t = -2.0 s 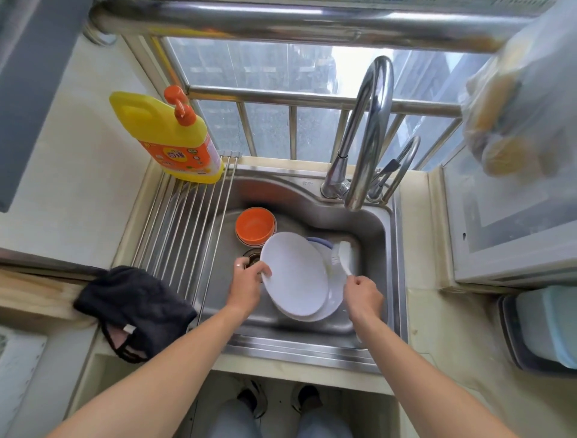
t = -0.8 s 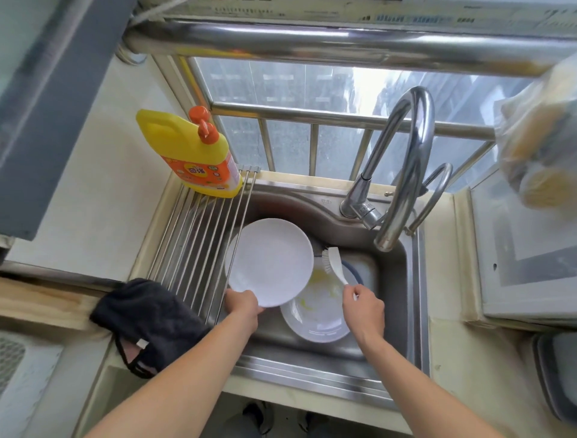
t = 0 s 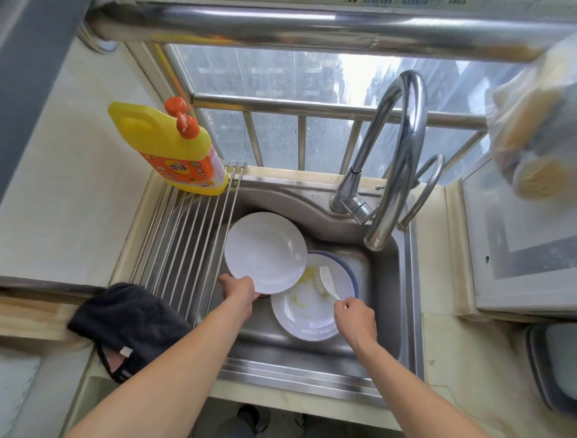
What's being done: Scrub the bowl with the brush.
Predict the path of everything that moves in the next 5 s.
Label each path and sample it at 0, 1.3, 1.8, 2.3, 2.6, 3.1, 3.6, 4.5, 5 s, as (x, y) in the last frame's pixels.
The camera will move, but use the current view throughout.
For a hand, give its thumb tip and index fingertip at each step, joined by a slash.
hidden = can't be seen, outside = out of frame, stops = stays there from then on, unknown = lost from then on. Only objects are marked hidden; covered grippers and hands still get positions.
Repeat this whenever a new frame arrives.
white shallow bowl: (265, 253) (253, 286) (252, 299) (245, 290) stops
white shallow bowl: (312, 297) (312, 297) (312, 297) (320, 294) (324, 286) (328, 280) (338, 283) (312, 293) (314, 291)
white dish brush: (329, 285) (323, 285) (312, 299) (325, 293) (325, 290) (327, 285) (328, 286) (297, 286) (325, 278)
left hand: (247, 286)/(239, 274) (217, 307)/(213, 317) (246, 307)/(226, 310) (295, 323)/(293, 319) (296, 318)/(295, 311) (298, 314)/(298, 306) (309, 306)/(308, 300) (278, 310)/(276, 292) (280, 306)/(279, 287)
right hand: (343, 305)/(340, 316) (337, 304)/(334, 314) (329, 318)/(327, 328) (344, 315)/(343, 325) (340, 312)/(338, 321) (340, 307)/(337, 314) (340, 307)/(338, 316) (316, 304)/(311, 303) (336, 295)/(331, 295)

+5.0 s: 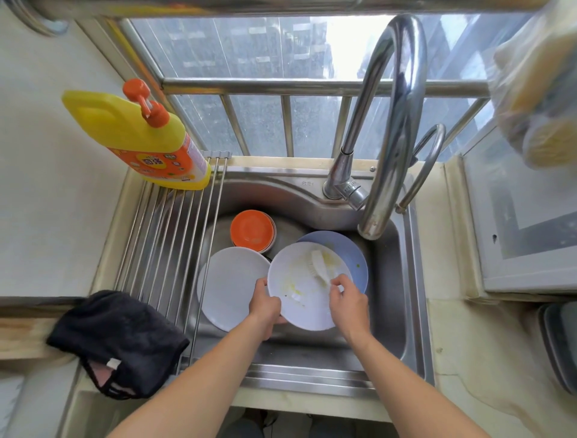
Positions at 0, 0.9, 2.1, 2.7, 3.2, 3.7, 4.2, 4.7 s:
white shallow bowl: (310, 285) (308, 278) (295, 266) (292, 266) (303, 276) (308, 281) stops
white dish brush: (323, 269) (335, 275) (302, 292) (300, 289) (323, 274) (302, 277) (321, 262) (293, 267)
left hand: (278, 301)/(275, 282) (274, 291)/(272, 272) (264, 282)/(259, 265) (262, 284)/(258, 266) (271, 292)/(268, 272) (276, 294)/(273, 274) (275, 293)/(273, 269) (275, 290)/(276, 269)
right hand: (336, 286)/(330, 287) (345, 295)/(341, 297) (329, 311)/(328, 309) (322, 306)/(322, 305) (336, 293)/(333, 295) (321, 294)/(317, 293) (332, 278)/(328, 278) (311, 284)/(307, 285)

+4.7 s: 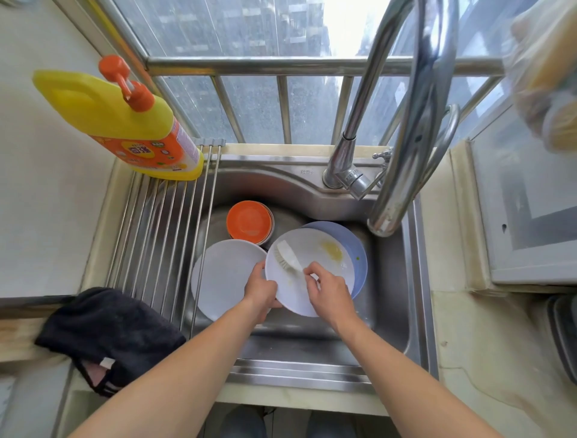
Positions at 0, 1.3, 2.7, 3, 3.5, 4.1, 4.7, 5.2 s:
white shallow bowl: (309, 272) (309, 279) (307, 279) (308, 280) (304, 280) (304, 278) (297, 267) (293, 271)
white dish brush: (292, 260) (308, 255) (300, 261) (300, 259) (304, 260) (320, 259) (288, 290) (327, 266)
left hand: (274, 284)/(275, 262) (272, 286)/(272, 265) (272, 289)/(272, 268) (273, 290)/(271, 268) (269, 291)/(269, 269) (268, 288)/(270, 265) (266, 277)/(261, 262) (261, 277)/(260, 261)
right hand: (311, 277)/(307, 277) (324, 276)/(318, 261) (317, 281)/(318, 279) (317, 278)/(317, 277) (322, 278)/(325, 286) (329, 281)/(332, 291) (316, 299)/(325, 307) (342, 285)/(345, 295)

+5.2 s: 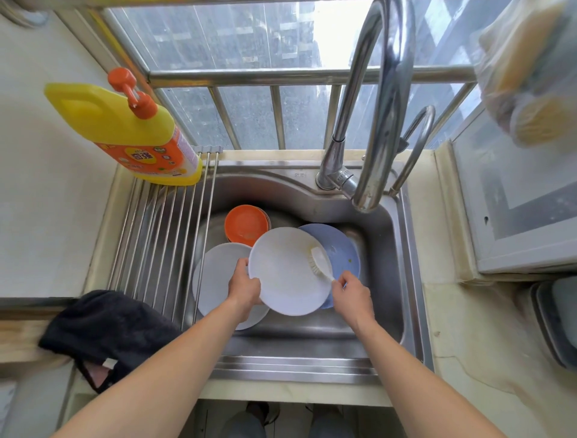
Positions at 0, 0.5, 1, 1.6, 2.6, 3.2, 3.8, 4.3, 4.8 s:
white shallow bowl: (290, 271) (295, 272) (302, 282) (305, 283) (295, 272) (289, 274) (288, 270) (280, 256) (267, 240)
white dish brush: (323, 266) (288, 292) (304, 263) (329, 266) (329, 227) (286, 246) (279, 246) (274, 259) (313, 259)
left hand: (260, 278)/(258, 263) (270, 274)/(264, 261) (275, 283)/(274, 266) (269, 323)/(285, 304) (263, 258)/(270, 263) (257, 267)/(266, 261) (257, 260)/(266, 253) (254, 255)/(258, 251) (237, 259)/(241, 244)
right hand: (338, 283)/(341, 292) (318, 300)/(327, 305) (317, 277)/(320, 287) (342, 278)/(341, 286) (345, 250)/(337, 242) (310, 262)/(304, 262) (304, 258)/(301, 263) (298, 271)/(295, 273) (333, 279)/(331, 288)

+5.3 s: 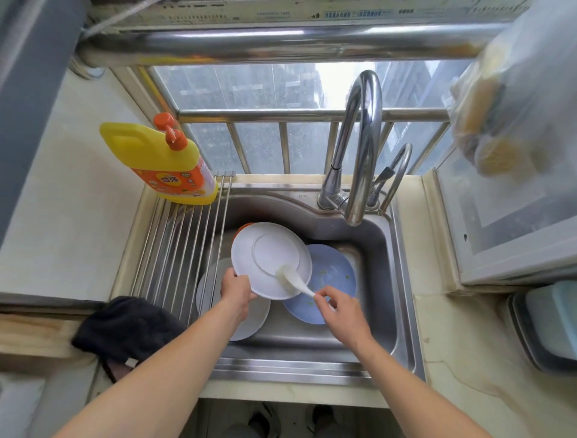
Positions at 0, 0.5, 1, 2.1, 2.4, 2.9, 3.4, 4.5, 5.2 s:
white shallow bowl: (271, 260) (287, 280) (295, 283) (291, 281) (288, 280) (278, 265) (288, 268) (287, 275) (282, 278)
white dish brush: (296, 281) (313, 262) (294, 266) (317, 249) (284, 251) (320, 269) (275, 269) (300, 264) (315, 276)
left hand: (245, 282)/(247, 267) (256, 290)/(261, 278) (261, 290)/(269, 282) (263, 281)/(270, 276) (261, 280)/(268, 275) (252, 281)/(255, 270) (256, 277)/(259, 267) (254, 282)/(258, 274) (251, 281)/(255, 274)
right hand: (317, 296)/(319, 306) (327, 279)/(325, 288) (313, 280)/(311, 286) (332, 265)/(321, 260) (309, 266)/(300, 264) (335, 285)/(326, 282) (303, 282)/(293, 279) (321, 277)/(314, 275) (336, 290)/(328, 289)

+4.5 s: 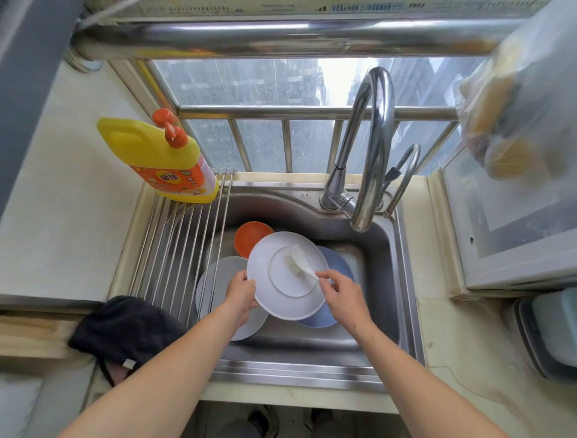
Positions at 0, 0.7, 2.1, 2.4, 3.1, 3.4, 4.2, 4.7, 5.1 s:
white shallow bowl: (288, 275) (283, 278) (272, 302) (274, 304) (255, 300) (234, 294) stops
white dish brush: (301, 265) (317, 277) (310, 281) (301, 297) (294, 283) (297, 276) (316, 285) (320, 283) (328, 279)
blue plate: (329, 284) (329, 284) (329, 284) (329, 284) (329, 284) (329, 284) (317, 271) (328, 266) (337, 268)
left hand: (255, 282)/(258, 274) (251, 281)/(255, 274) (248, 316)/(257, 307) (240, 315)/(242, 303) (274, 314)/(291, 295) (261, 320)/(275, 305) (292, 311)/(285, 309) (295, 305)/(285, 307) (296, 297)/(287, 299)
right hand: (322, 279)/(315, 276) (338, 292)/(330, 290) (329, 296)/(325, 300) (321, 308)/(316, 312) (310, 292)/(312, 299) (316, 286)/(318, 294) (334, 296)/(334, 302) (337, 297)/(337, 302) (344, 294)/(343, 300)

